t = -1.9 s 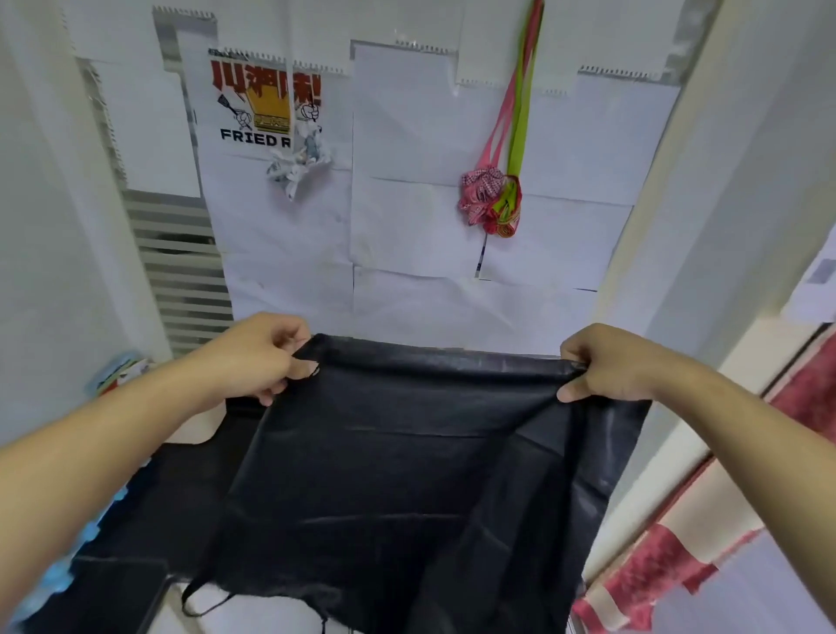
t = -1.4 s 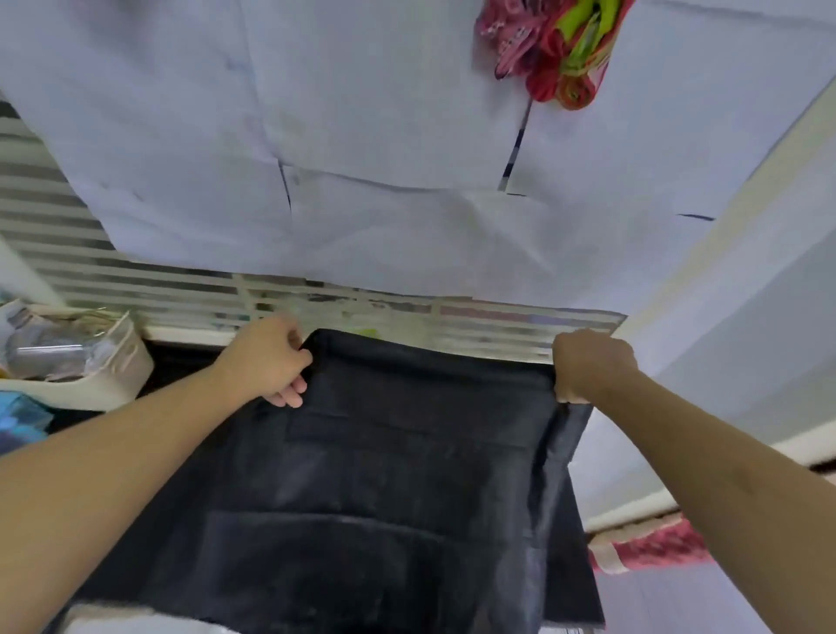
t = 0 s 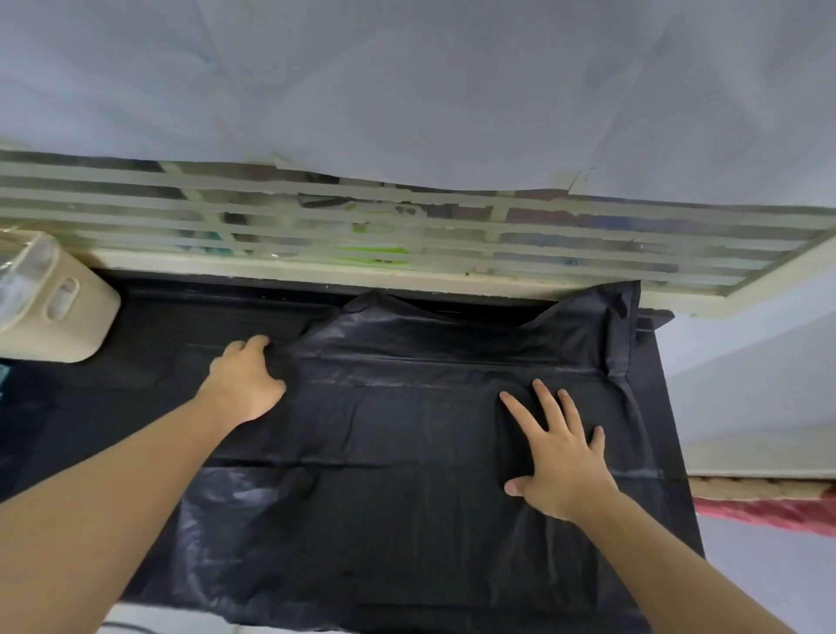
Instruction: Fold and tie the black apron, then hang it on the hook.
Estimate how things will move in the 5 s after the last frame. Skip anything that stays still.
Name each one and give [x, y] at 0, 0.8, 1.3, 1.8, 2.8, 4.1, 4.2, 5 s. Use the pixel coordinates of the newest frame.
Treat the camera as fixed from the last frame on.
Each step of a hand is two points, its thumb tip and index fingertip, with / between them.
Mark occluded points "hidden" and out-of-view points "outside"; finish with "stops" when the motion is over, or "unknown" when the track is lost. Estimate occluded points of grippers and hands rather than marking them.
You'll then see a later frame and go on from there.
black apron: [411, 464] [401, 480] [384, 473] [399, 477] [376, 491] [360, 558] [361, 555] [398, 449]
left hand: [281, 385]/[261, 339] [184, 449]/[203, 426] [193, 440]/[197, 404] [300, 550]/[294, 421] [368, 624]/[401, 561] [254, 624]/[277, 622] [236, 613]/[251, 612] [260, 385]/[244, 398]
right hand: [505, 483]/[509, 385] [502, 488]/[503, 388] [382, 498]/[374, 407] [372, 407]/[390, 327] outside outside outside [643, 375]/[638, 373]

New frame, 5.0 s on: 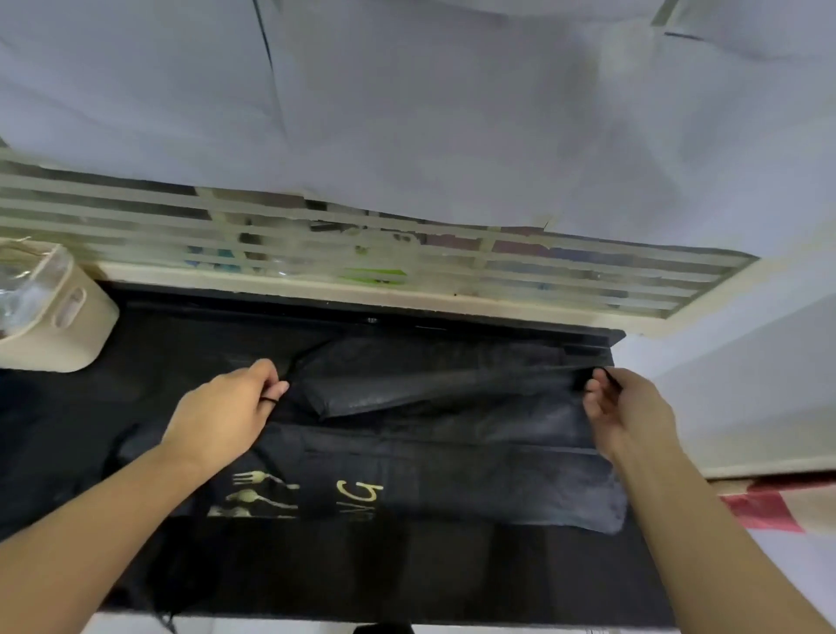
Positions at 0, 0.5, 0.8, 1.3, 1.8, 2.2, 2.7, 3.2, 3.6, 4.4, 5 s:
black apron: [405, 438] [396, 410] [379, 434] [366, 466] [352, 456] [357, 457] [364, 451] [372, 457] [361, 515] [313, 594] [347, 544]
left hand: [282, 382]/[267, 394] [348, 402]/[341, 355] [350, 459]/[333, 380] [227, 443]/[220, 435] [188, 345]/[175, 323] [297, 361]/[289, 364] [207, 293]/[200, 270] [346, 455]/[351, 403] outside/[287, 531] outside/[22, 631] [62, 499]/[68, 483]
right hand: [603, 374]/[599, 372] [471, 409]/[489, 365] [459, 473]/[477, 385] [454, 506]/[464, 403] [452, 509]/[461, 402] [450, 502]/[464, 397] [455, 498]/[472, 398] [455, 501]/[469, 405] [485, 601]/[448, 558] outside [619, 518]/[607, 499]

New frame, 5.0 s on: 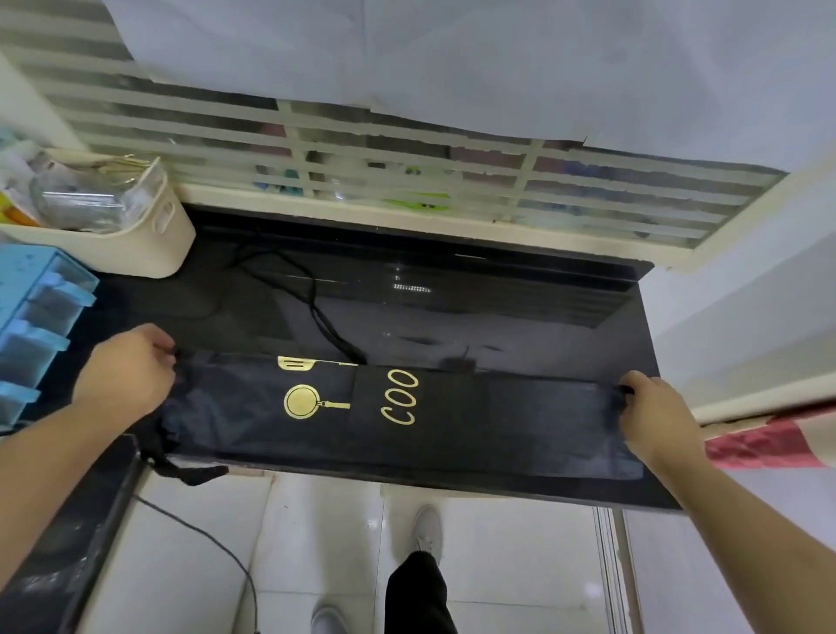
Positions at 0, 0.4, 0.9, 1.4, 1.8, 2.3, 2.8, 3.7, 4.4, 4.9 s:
black apron: [398, 418] [410, 418] [406, 416] [409, 417] [413, 412] [415, 409] [410, 405] [418, 412] [421, 435] [415, 428]
left hand: [164, 366]/[168, 354] [238, 446]/[234, 430] [150, 447]/[130, 402] [376, 341]/[376, 347] [372, 337]/[353, 347] [373, 325]/[374, 331] [333, 250]/[344, 247] [423, 432]/[412, 390] [434, 465]/[403, 400] [403, 430]/[408, 422]
right hand: [642, 414]/[631, 399] [497, 465]/[501, 414] [499, 457]/[504, 408] [496, 452]/[503, 402] [493, 444]/[503, 395] [492, 438]/[504, 389] [498, 450]/[507, 399] [509, 468]/[518, 428] [607, 493]/[604, 492] [514, 427]/[521, 407]

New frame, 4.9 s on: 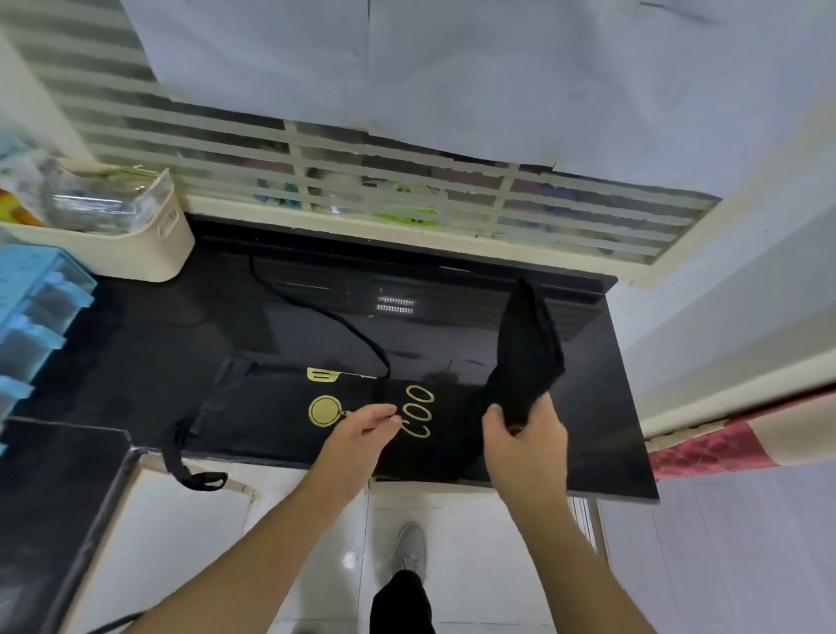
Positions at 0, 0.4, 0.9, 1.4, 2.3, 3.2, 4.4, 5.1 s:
black apron: [405, 412] [325, 410] [316, 407] [317, 409] [350, 421] [393, 424] [316, 434] [336, 427]
left hand: [393, 416]/[397, 410] [285, 405]/[300, 388] [216, 395]/[225, 363] [310, 422]/[302, 370] [326, 456]/[293, 377] [406, 468]/[398, 380] [295, 407]/[294, 398] [331, 442]/[322, 405]
right hand: [495, 406]/[500, 387] [367, 482]/[369, 405] [405, 458]/[419, 414] [342, 429]/[344, 384] [427, 438]/[453, 392] [447, 435]/[462, 420] [325, 450]/[324, 410] [355, 451]/[360, 406]

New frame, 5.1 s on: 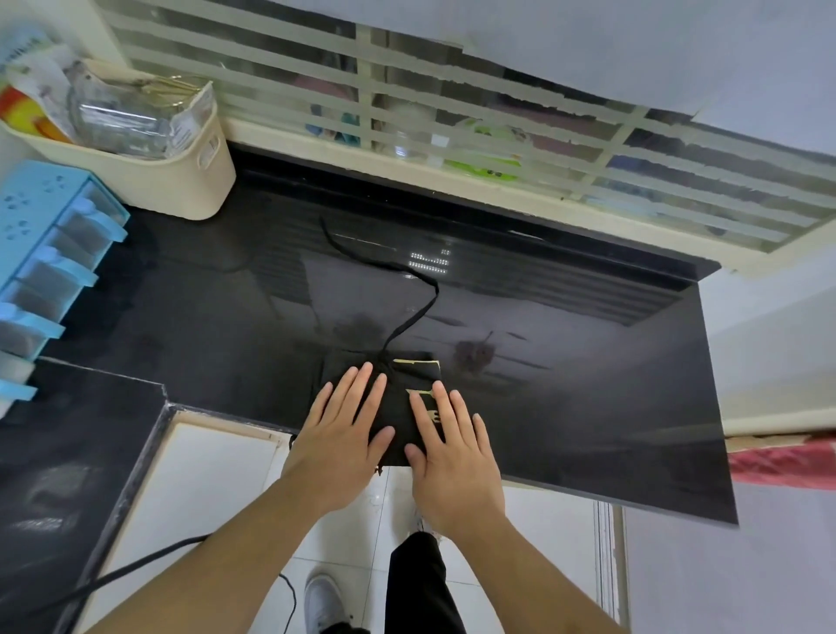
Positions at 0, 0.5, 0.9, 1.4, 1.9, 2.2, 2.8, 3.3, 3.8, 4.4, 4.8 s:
black apron: [392, 408] [426, 416] [439, 419] [446, 418] [438, 415] [438, 415] [447, 417] [453, 417] [434, 432] [429, 425] [456, 410]
left hand: [386, 425]/[375, 380] [415, 431]/[403, 383] [418, 431]/[425, 380] [428, 432]/[435, 378] [426, 432]/[438, 381] [420, 430]/[423, 382] [437, 427]/[447, 368] [418, 435]/[433, 376] [418, 410]/[429, 396] [420, 384]/[428, 392] [450, 445]/[470, 406]
right hand: [413, 438]/[421, 389] [460, 446]/[478, 438] [475, 445]/[473, 446] [480, 431]/[488, 438] [459, 429]/[463, 422] [461, 432]/[466, 416] [477, 422]/[479, 424] [512, 419]/[502, 408] [458, 431]/[444, 416] [442, 454]/[461, 420] [470, 439]/[483, 429]

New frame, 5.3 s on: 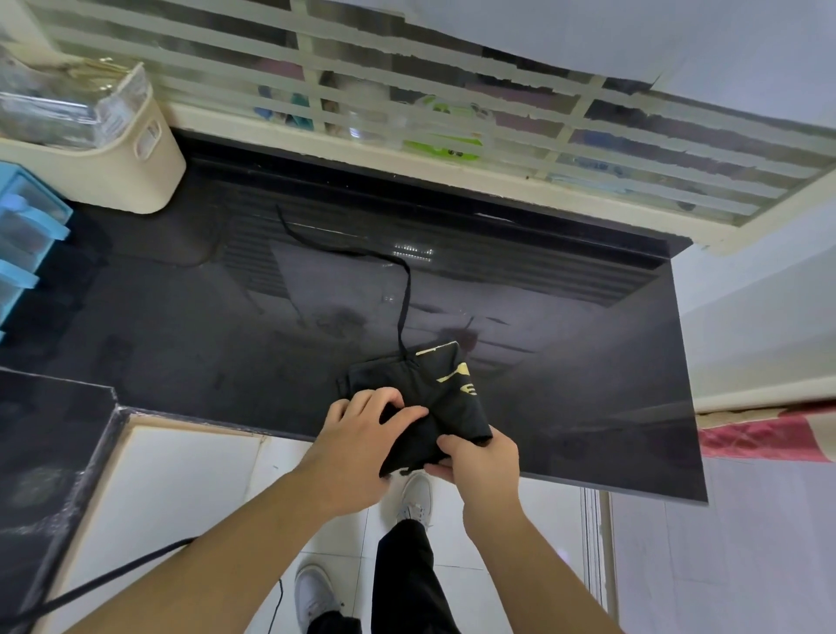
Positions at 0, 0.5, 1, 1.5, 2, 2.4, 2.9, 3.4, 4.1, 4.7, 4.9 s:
black apron: [421, 403] [415, 408] [414, 421] [418, 413] [415, 414] [408, 411] [419, 430] [449, 305] hidden hidden hidden
left hand: [397, 472]/[425, 404] [372, 489]/[394, 422] [380, 490]/[381, 432] [374, 386]/[366, 386] [371, 384]/[348, 377] [375, 388]/[363, 376] [395, 454]/[396, 421] [434, 345]/[420, 376] unknown
right hand: [444, 445]/[447, 431] [463, 479]/[445, 407] [463, 456]/[445, 437] [471, 399]/[474, 413] [467, 393]/[483, 385] [438, 412]/[458, 386] [469, 419]/[456, 414] [546, 323]/[582, 279] unknown

